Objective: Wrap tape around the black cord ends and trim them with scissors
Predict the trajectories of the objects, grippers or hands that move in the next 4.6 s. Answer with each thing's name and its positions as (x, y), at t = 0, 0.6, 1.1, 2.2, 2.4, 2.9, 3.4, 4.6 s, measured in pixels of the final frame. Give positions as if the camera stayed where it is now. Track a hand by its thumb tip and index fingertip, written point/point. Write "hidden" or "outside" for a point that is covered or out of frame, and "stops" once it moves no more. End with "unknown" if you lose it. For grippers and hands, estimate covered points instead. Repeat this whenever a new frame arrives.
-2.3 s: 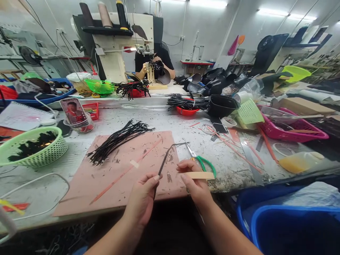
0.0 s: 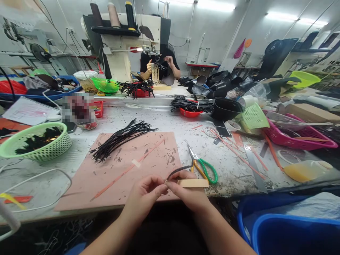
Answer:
black cord: (175, 171) (168, 163) (170, 170) (169, 162) (160, 147) (153, 150) stops
roll of masking tape: (193, 183) (188, 179) (188, 181) (233, 169) stops
green and yellow scissors: (201, 166) (201, 166) (201, 166) (201, 166) (201, 166) (194, 182) (137, 226) (187, 182)
left hand: (169, 185)/(165, 188) (167, 183)/(164, 192) (162, 182)/(162, 187) (155, 174)/(151, 180) (151, 172)/(148, 176) (142, 175)/(139, 178) (139, 177)/(135, 182) (127, 177)/(124, 176)
right hand: (166, 182)/(167, 182) (164, 184)/(166, 187) (163, 181)/(161, 183) (207, 166)/(212, 165) (207, 172)/(208, 162) (207, 186)/(201, 168) (164, 217)/(161, 199) (186, 177)/(188, 172)

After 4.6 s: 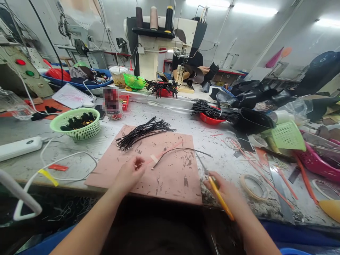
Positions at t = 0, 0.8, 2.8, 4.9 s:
black cord: (178, 149) (154, 134) hidden hidden
green and yellow scissors: (214, 186) (214, 187) (196, 149) (196, 149)
black cord: hidden (115, 172) (159, 127) (159, 128)
left hand: (149, 167)/(146, 166) (130, 137)/(129, 140) (163, 135)/(161, 141) (162, 135)/(160, 140)
right hand: (204, 182)/(204, 177) (217, 190)/(217, 177) (161, 133)/(163, 139) (160, 134)/(163, 138)

